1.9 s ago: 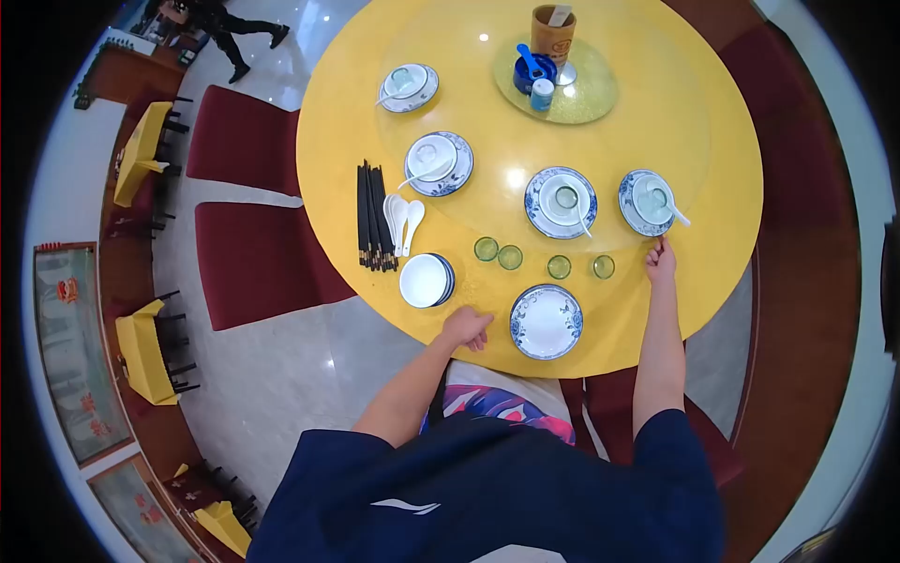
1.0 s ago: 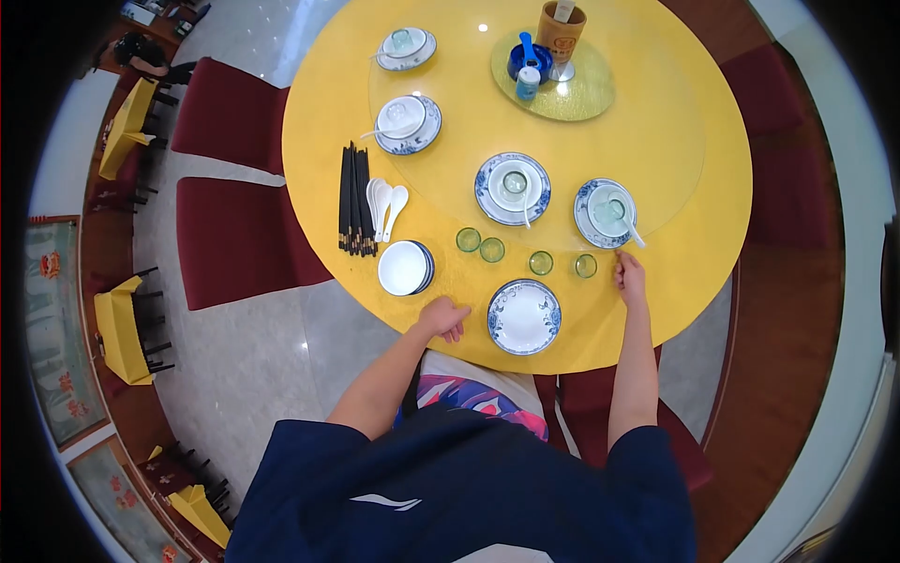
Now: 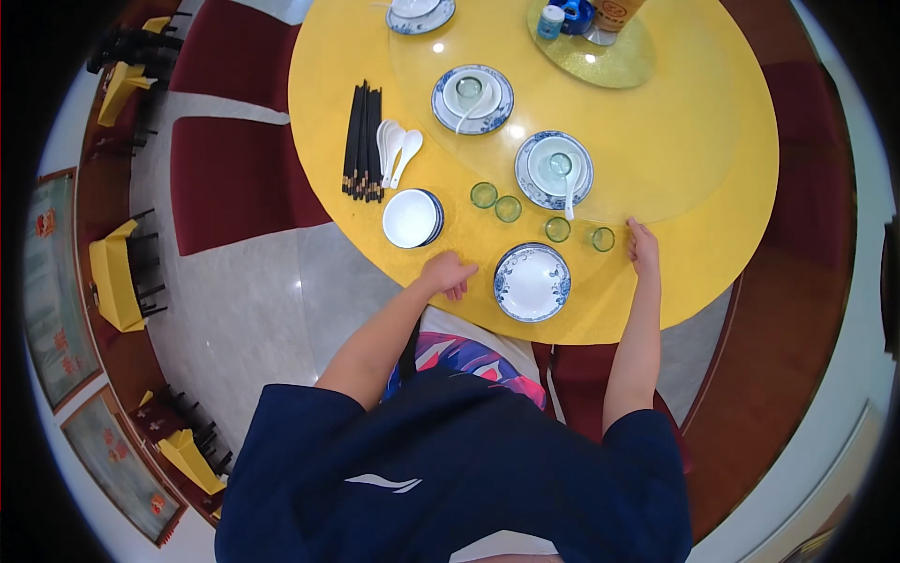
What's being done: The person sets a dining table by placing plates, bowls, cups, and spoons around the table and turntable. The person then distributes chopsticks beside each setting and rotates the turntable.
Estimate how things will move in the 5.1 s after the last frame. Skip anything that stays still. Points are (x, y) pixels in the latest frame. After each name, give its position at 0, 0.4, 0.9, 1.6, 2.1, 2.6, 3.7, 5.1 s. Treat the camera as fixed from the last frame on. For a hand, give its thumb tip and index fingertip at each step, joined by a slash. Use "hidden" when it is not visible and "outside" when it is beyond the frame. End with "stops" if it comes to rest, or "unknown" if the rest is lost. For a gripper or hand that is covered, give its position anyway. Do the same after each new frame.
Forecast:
glass turntable: (581, 63) (577, 59) (572, 52) (573, 52) (572, 48) (607, 110) stops
blue-patterned plate: (554, 170) (554, 170) (554, 170) (554, 170) (554, 170) (431, 89) (443, 94) (454, 99)
left hand: (474, 269)/(461, 290) (472, 268)/(459, 289) (468, 267)/(455, 288) (466, 275)/(455, 294) (434, 109)/(436, 113) (432, 115)/(435, 116) (434, 123)/(440, 121) (516, 282)/(496, 292)
right hand: (632, 218)/(626, 224) (673, 213)/(662, 213) (662, 208)/(653, 209) (639, 217)/(632, 219) (635, 217)/(626, 219) (632, 219)/(623, 222) (624, 220)/(614, 224) (582, 297)/(585, 305)

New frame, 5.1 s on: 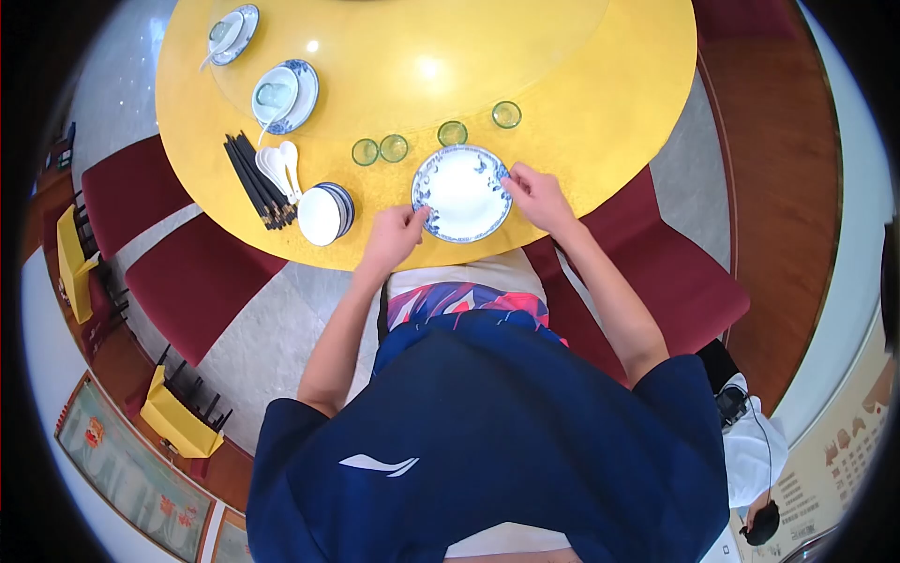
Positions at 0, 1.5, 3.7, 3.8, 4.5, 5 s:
blue-patterned plate: (461, 193) (427, 62) stops
blue-patterned plate: hidden (477, 195) (552, 19) (544, 17) stops
left hand: (427, 208)/(418, 228) (415, 197)/(407, 223) (516, 13)/(512, 9) (522, 67)/(516, 62) (297, 233)/(295, 244) (294, 227)/(299, 239)
right hand: (506, 181)/(517, 187) (519, 183)/(535, 187) (592, 68)/(592, 62) (594, 100)/(600, 91) (387, 217)/(409, 220) (331, 206)/(346, 207)

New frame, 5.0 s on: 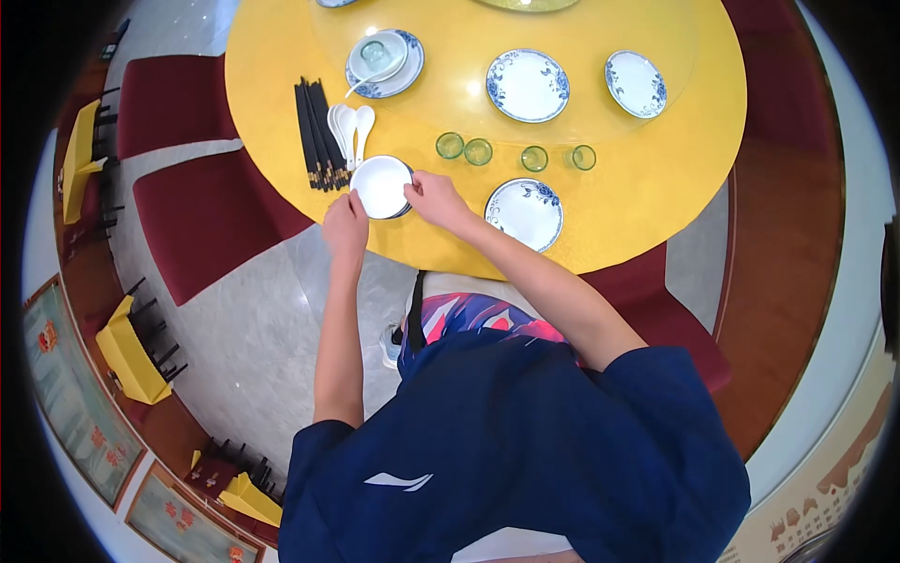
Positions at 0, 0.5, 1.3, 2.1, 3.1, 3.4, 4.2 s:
white bowl: (380, 187) (528, 81) (535, 83) stops
white bowl: hidden (389, 182) (389, 182) (387, 191) (642, 85) stops
left hand: (356, 193)/(354, 207) (502, 74)/(489, 87) (480, 64)/(465, 81) (374, 198)/(361, 213) (366, 204)/(370, 217) (390, 179)/(380, 182) (454, 161)/(466, 138)
right hand: (406, 186)/(417, 192) (549, 89)/(553, 101) (568, 95)/(570, 112) (410, 194)/(420, 203) (647, 102)/(639, 111) (653, 100)/(644, 113) (543, 171)/(533, 150)

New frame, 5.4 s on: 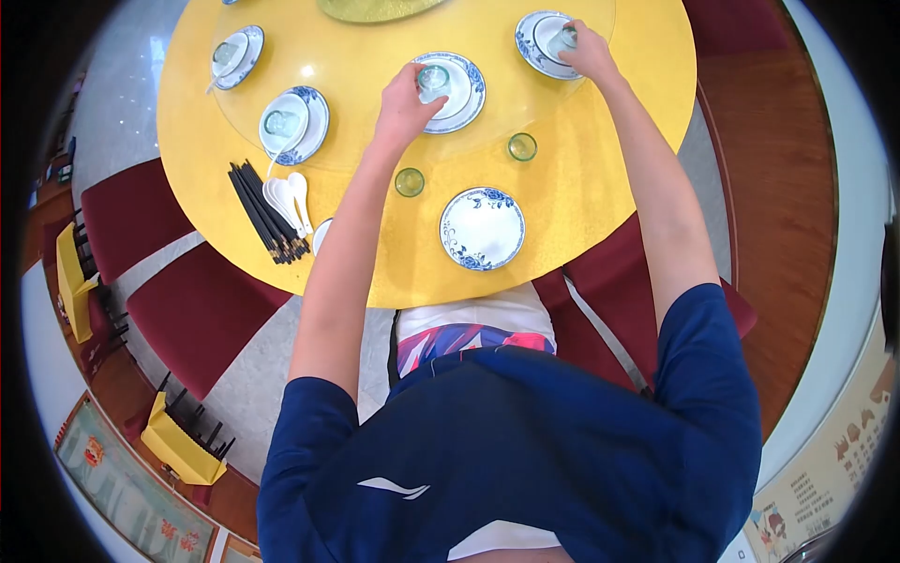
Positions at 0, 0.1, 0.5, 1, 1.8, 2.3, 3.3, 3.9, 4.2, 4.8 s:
white ceramic spoon: (300, 196) (300, 196) (300, 196) (317, 195) (353, 195) (418, 136) (452, 92) (456, 104) stops
white ceramic spoon: (284, 200) (284, 200) (284, 200) (284, 200) (284, 200) (284, 200) (277, 202) (467, 157) (591, 45) (584, 41)
left hand: (447, 96)/(424, 69) (447, 99)/(428, 71) (448, 99)/(436, 70) (309, 172)/(301, 173) (359, 219)/(358, 221) (399, 167)/(410, 168) (302, 229)/(295, 233) (480, 205)/(487, 205) (418, 199)/(417, 202) (300, 252)/(302, 256)
right hand: (562, 51)/(569, 27) (560, 50)/(567, 26) (561, 48)/(571, 22) (597, 153)/(610, 136) (490, 236)/(491, 219) (440, 190)/(454, 190) (470, 125)/(485, 120) (484, 224)/(483, 228) (607, 100)/(601, 108) (615, 62)/(615, 65)

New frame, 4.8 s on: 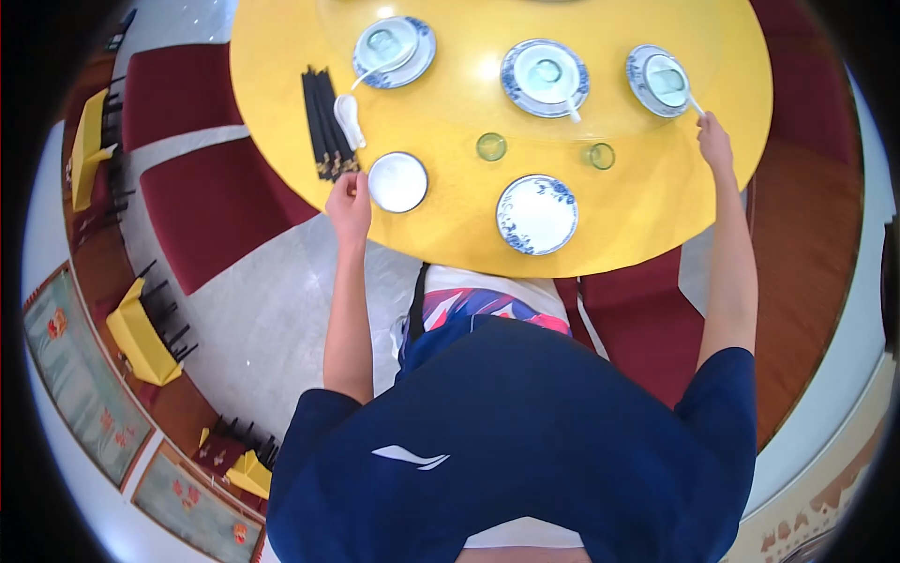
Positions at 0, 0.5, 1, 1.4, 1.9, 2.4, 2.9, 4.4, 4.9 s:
glass turntable: (527, 25) (527, 25) (527, 25) (527, 25) outside outside outside stops
left hand: (362, 174)/(360, 178) (335, 147)/(327, 153) (341, 151)/(328, 151) (348, 155)/(347, 158) (478, 232)/(476, 233) (476, 228)/(474, 230) (464, 226)/(462, 228) stops
right hand: (702, 119)/(701, 121) (699, 156)/(706, 152) (636, 222)/(636, 220) (638, 199)/(629, 200) (663, 126)/(660, 134) (637, 131)/(636, 136) (662, 137)/(657, 137) (682, 128)/(672, 128) (679, 129)/(665, 128)

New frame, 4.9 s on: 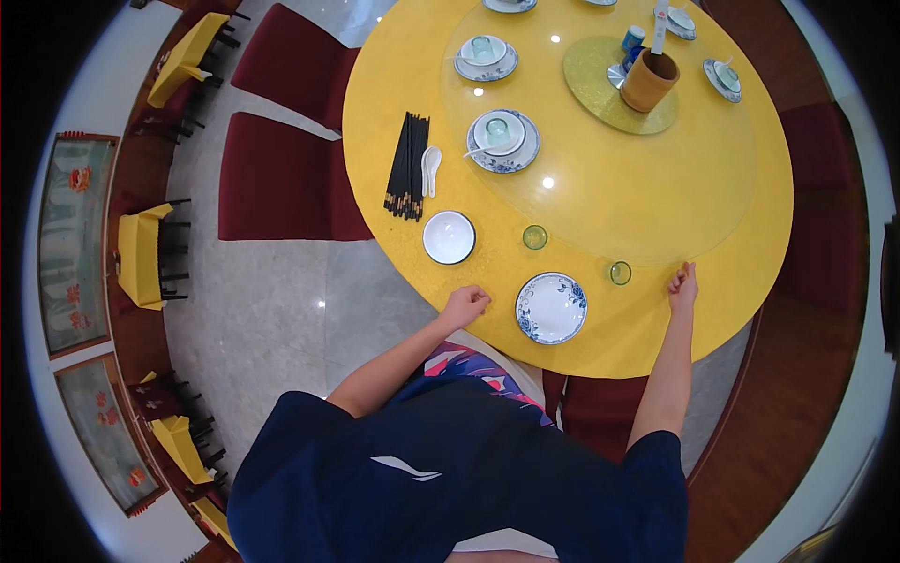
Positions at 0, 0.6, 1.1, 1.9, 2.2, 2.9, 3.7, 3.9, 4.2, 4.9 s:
blue-patterned plate: (503, 142) (503, 142) (503, 142) (503, 142) (503, 142) (503, 142) (465, 80) (467, 97) (473, 96) (479, 66)
left hand: (488, 299)/(485, 300) (491, 299)/(487, 302) (490, 298)/(490, 301) (492, 296)/(491, 299) (491, 295)/(490, 301) (471, 111)/(479, 115) (474, 132)/(474, 141) (474, 149)/(476, 160) (472, 150)/(475, 164) (470, 129)/(472, 142)
right hand: (695, 262)/(683, 260) (678, 259)/(670, 260) (677, 258)/(669, 259) (639, 259)/(639, 268) (627, 257)/(626, 263) (645, 259)/(646, 265) stops

